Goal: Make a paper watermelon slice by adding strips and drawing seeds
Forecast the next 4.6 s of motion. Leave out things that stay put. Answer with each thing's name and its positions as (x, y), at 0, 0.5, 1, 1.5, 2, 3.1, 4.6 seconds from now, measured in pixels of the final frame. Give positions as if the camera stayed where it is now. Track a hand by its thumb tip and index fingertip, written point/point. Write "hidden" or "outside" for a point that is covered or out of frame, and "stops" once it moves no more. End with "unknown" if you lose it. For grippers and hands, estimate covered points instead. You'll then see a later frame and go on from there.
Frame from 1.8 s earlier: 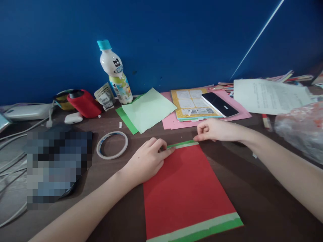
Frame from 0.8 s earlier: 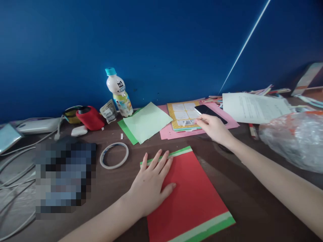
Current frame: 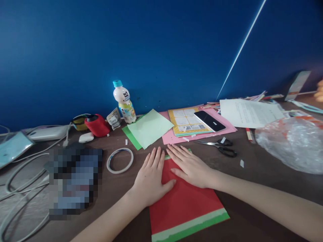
red paper with green strips: (184, 192) (183, 190) (184, 192) (184, 190) (167, 185) (168, 186) (170, 200)
silver and black marker: hidden hidden (153, 121) (161, 117) (191, 126) (186, 150) (174, 145)
light green paper sheet: (150, 128) (148, 128) (137, 134) (142, 133) stops
dark green paper sheet: (132, 138) (132, 138) (141, 123) hidden hidden hidden hidden
left hand: (174, 181)/(165, 153) (176, 181)/(165, 153) (177, 182)/(164, 153) (176, 179)/(165, 152) (163, 168)/(167, 151) (158, 164)/(160, 151) (161, 160)/(154, 167)
right hand: (172, 172)/(167, 152) (164, 124)/(168, 116) (152, 128)/(146, 126) (164, 118)/(162, 116) (190, 110)/(189, 114) (188, 151)/(176, 151) (167, 157)/(170, 154)

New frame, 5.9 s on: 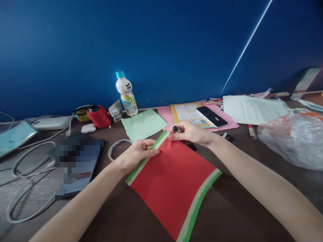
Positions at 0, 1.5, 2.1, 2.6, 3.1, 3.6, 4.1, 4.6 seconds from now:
red paper with green strips: (173, 180) (173, 167) (174, 171) (174, 169) (168, 153) stops
silver and black marker: (179, 130) (196, 112) (173, 140) (189, 120) (180, 159) (190, 167) (188, 169) (188, 165)
left hand: (161, 151)/(164, 149) (149, 150)/(150, 147) (167, 153)/(170, 147) (164, 171)/(162, 155) (156, 158)/(155, 153) (160, 158)/(155, 152) (161, 158)/(155, 153) (164, 163)/(156, 153)
right hand: (169, 140)/(176, 138) (184, 113)/(184, 118) (161, 142)/(169, 147) (189, 112)/(173, 116) (161, 173)/(162, 166) (167, 174)/(178, 175) stops

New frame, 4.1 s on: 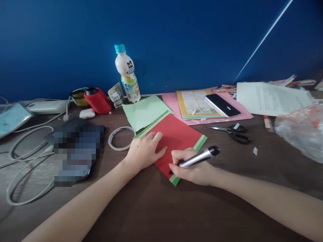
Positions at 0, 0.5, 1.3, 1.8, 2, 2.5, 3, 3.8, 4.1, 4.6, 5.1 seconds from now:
silver and black marker: (195, 159) (196, 155) (201, 161) (200, 161) (200, 161) (204, 152) (201, 154) (200, 157) (205, 147) (203, 151) (200, 143)
left hand: (164, 147)/(158, 142) (168, 152)/(159, 141) (167, 154)/(158, 141) (166, 148)/(158, 141) (165, 148)/(158, 140) (164, 149)/(157, 140) (162, 148)/(157, 140) stops
right hand: (171, 169)/(182, 170) (172, 166)/(183, 168) (175, 169)/(184, 170) (174, 169)/(184, 170) (175, 168)/(185, 169) (179, 159)/(191, 162) (176, 162)/(188, 164) (177, 165)/(186, 166) (181, 157)/(192, 159) (179, 159)/(190, 160) (179, 153)/(189, 156)

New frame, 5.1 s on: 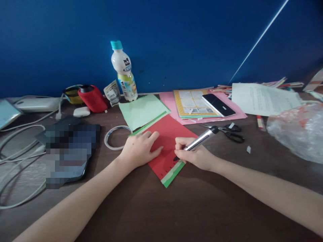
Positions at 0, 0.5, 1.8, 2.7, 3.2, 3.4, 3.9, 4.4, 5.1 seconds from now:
silver and black marker: (197, 142) (203, 145) (205, 144) (208, 145) (207, 141) (205, 141) (204, 140) (205, 142) (204, 143)
left hand: (159, 147)/(154, 139) (159, 146)/(155, 139) (154, 142)/(158, 135) stops
right hand: (177, 152)/(186, 155) (180, 153)/(191, 155) (181, 151)/(191, 153) (182, 150)/(194, 153) (183, 148)/(195, 149) (183, 147)/(193, 149) (183, 148)/(194, 150) (180, 151)/(191, 153) (181, 153)/(192, 154)

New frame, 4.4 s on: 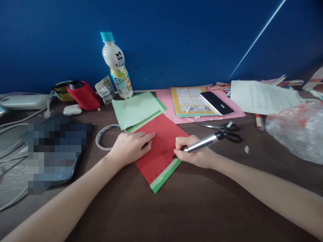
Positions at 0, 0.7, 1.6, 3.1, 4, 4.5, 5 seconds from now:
silver and black marker: (201, 143) (200, 144) (197, 149) (197, 150) (200, 154) (195, 165) (197, 168)
right hand: (175, 152)/(186, 154) (176, 154)/(187, 155) (172, 158)/(182, 159) (174, 160)/(185, 160) (170, 163)/(183, 164) (166, 172)/(175, 173) (166, 174)/(173, 177)

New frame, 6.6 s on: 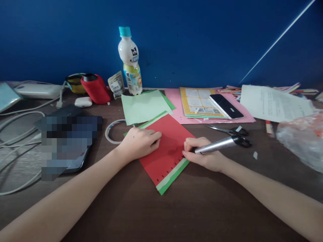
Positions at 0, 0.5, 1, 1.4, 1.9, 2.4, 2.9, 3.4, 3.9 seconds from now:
silver and black marker: (212, 147) (212, 146) (214, 148) (211, 145) (212, 145) (211, 146) (214, 139) stops
left hand: (157, 139)/(157, 138) (156, 139)/(163, 133) (158, 143)/(160, 141) (157, 142)/(163, 134) stops

